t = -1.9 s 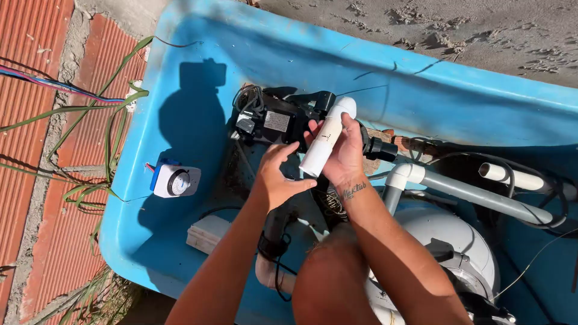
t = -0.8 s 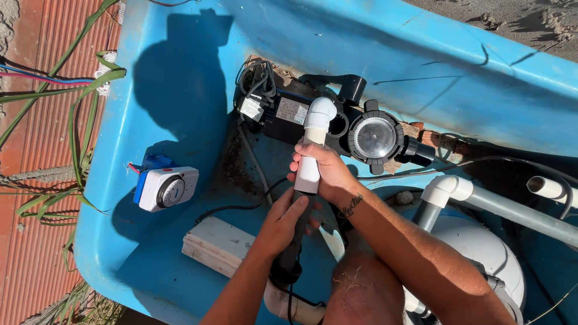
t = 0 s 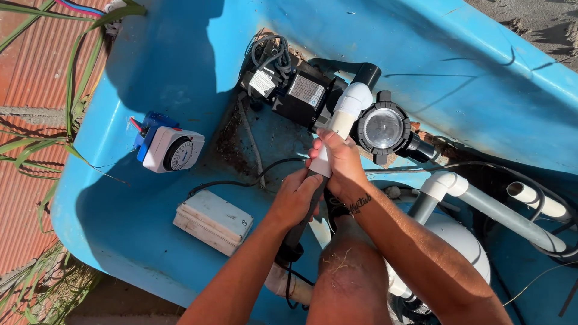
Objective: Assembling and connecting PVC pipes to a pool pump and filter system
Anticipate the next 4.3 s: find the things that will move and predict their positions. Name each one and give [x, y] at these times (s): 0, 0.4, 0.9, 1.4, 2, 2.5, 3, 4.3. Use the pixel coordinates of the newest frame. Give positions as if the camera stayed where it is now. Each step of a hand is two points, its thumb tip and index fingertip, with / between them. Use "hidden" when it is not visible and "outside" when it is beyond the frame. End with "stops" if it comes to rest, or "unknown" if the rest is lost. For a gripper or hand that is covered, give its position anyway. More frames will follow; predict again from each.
white PVC pipe with elbow fitting: [340, 125] [338, 123] [337, 126] [338, 125] [339, 127] [350, 119] [333, 124] [332, 122]
left hand: [318, 175]/[323, 194] [317, 174]/[321, 191] [318, 176]/[314, 173] [315, 172]/[313, 178] [315, 172]/[314, 178] [322, 241]/[299, 170] [327, 210]/[311, 207] [336, 202]/[322, 189]
right hand: [317, 132]/[319, 137] [316, 130]/[320, 135] [325, 133]/[318, 136] [320, 135]/[317, 138] [320, 137]/[318, 139] [334, 119]/[326, 130] [322, 124]/[312, 137] [318, 133]/[312, 134]

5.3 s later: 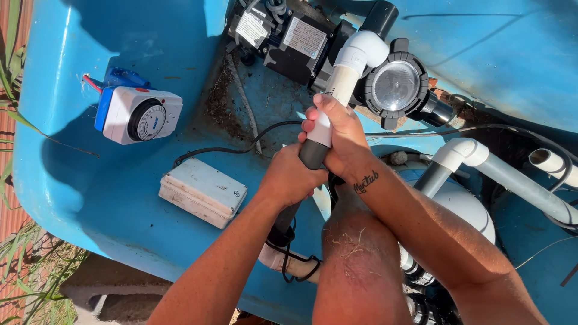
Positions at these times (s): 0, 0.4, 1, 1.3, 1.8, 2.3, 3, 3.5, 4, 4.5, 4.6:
white PVC pipe with elbow fitting: [340, 87] [339, 83] [341, 84] [342, 83] [344, 84] [343, 84] [361, 84] [366, 87] [357, 76] [348, 77] [344, 80]
left hand: [324, 171]/[318, 167] [322, 167]/[315, 171] [317, 141]/[319, 162] [316, 145]/[321, 160] [315, 145]/[319, 161] [316, 143]/[317, 160] [326, 178]/[317, 153] [326, 167]/[298, 109] [343, 168]/[321, 149] [347, 182]/[322, 152] [347, 183]/[319, 152]
right hand: [314, 96]/[316, 104] [313, 94]/[316, 104] [316, 95]/[316, 105] [316, 95]/[317, 106] [314, 97]/[315, 101] [319, 95]/[317, 104] [331, 91]/[330, 98] [337, 98]/[333, 90] [335, 90]/[329, 91] [327, 88]/[325, 93] [332, 86]/[325, 94]

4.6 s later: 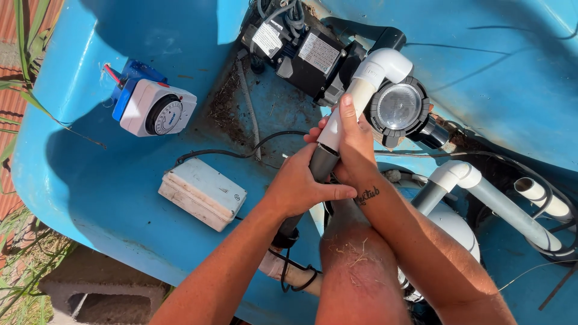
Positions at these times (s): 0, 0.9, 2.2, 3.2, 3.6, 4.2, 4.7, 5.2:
left hand: [355, 195]/[328, 163] [314, 84]/[325, 95] [357, 131]/[349, 120] [369, 130]/[355, 120] [368, 129]/[352, 115] [376, 125]/[350, 116] [379, 127]/[351, 108] [373, 118]/[354, 113]
right hand: [346, 102]/[336, 110] [347, 108]/[330, 116] [294, 172]/[307, 189] [329, 155]/[301, 161] [329, 155]/[303, 164] [325, 157]/[301, 163] [325, 157]/[299, 165] [329, 158]/[304, 160]

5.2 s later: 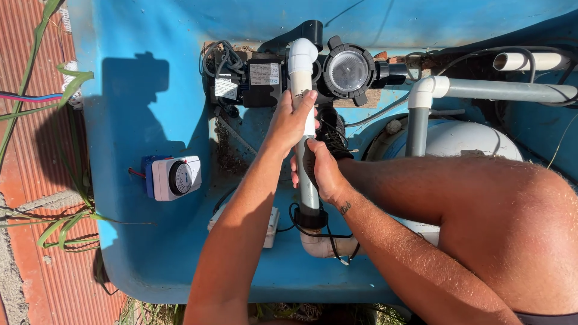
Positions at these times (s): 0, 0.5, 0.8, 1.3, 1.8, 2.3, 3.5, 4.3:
white PVC pipe with elbow fitting: [302, 87] [308, 88] [315, 85] [306, 84] [313, 86] [306, 90] [295, 94] [298, 87]
left hand: [319, 93]/[309, 99] [313, 92]/[314, 99] [321, 96]/[319, 97] [298, 97]/[312, 94] [295, 97]/[311, 89] [303, 133]/[322, 134] [303, 136]/[314, 145] [303, 137]/[314, 141]
right hand: [309, 142]/[294, 155] [308, 143]/[293, 156] [307, 143]/[292, 157] [318, 133]/[304, 139] [295, 89]/[302, 87] [290, 88]/[297, 90] [280, 89]/[288, 96] [282, 86]/[293, 89]

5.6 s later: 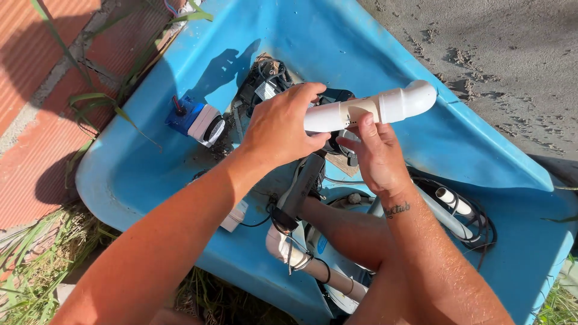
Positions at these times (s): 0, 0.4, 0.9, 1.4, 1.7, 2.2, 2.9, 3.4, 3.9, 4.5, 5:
white PVC pipe with elbow fitting: [366, 110] [321, 168] [297, 199] [349, 104] [330, 120] [332, 123] [334, 134] [329, 127] [337, 130] [336, 128] [334, 125]
left hand: [328, 131]/[320, 84] [294, 191]/[295, 166] [276, 201]/[275, 201] [358, 135]/[340, 124] [338, 151]/[331, 148] [329, 157]/[325, 149] [309, 164]/[318, 160] [321, 151]/[324, 156] [327, 152]/[330, 154] [319, 146]/[329, 151] [303, 147]/[317, 163]
right hand: [369, 112]/[349, 105] [330, 191]/[354, 149] [308, 217]/[304, 199] [330, 105]/[342, 108] [318, 118]/[319, 127] [343, 145]/[325, 119] [325, 158]/[314, 144] [332, 155]/[321, 143] [497, 282]/[505, 278] [316, 142]/[326, 158] [319, 129]/[315, 134]

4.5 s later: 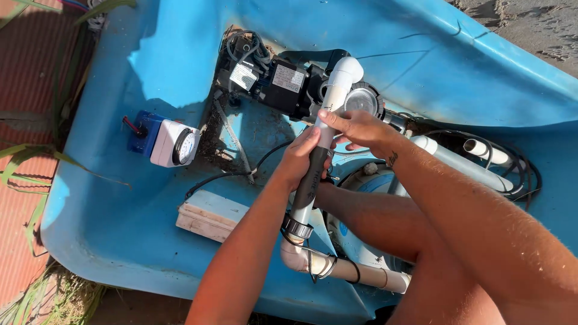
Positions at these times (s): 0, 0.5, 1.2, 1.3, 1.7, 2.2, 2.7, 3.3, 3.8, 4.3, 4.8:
left hand: [317, 130]/[331, 131] [299, 134]/[320, 147] [317, 146]/[319, 147] [317, 146]/[318, 147] [317, 146]/[320, 147] [326, 150]/[323, 148] [318, 145]/[317, 147] [314, 147]/[317, 149] [318, 151]/[322, 149] stops
right hand: [313, 126]/[330, 138] [314, 107]/[311, 114] [312, 107]/[316, 107] [309, 107]/[312, 111] [309, 108]/[314, 109] [308, 107]/[312, 110] [306, 106]/[310, 109] [307, 106]/[311, 108] [309, 109]/[313, 109] [319, 121]/[307, 111] [306, 114]/[309, 119]

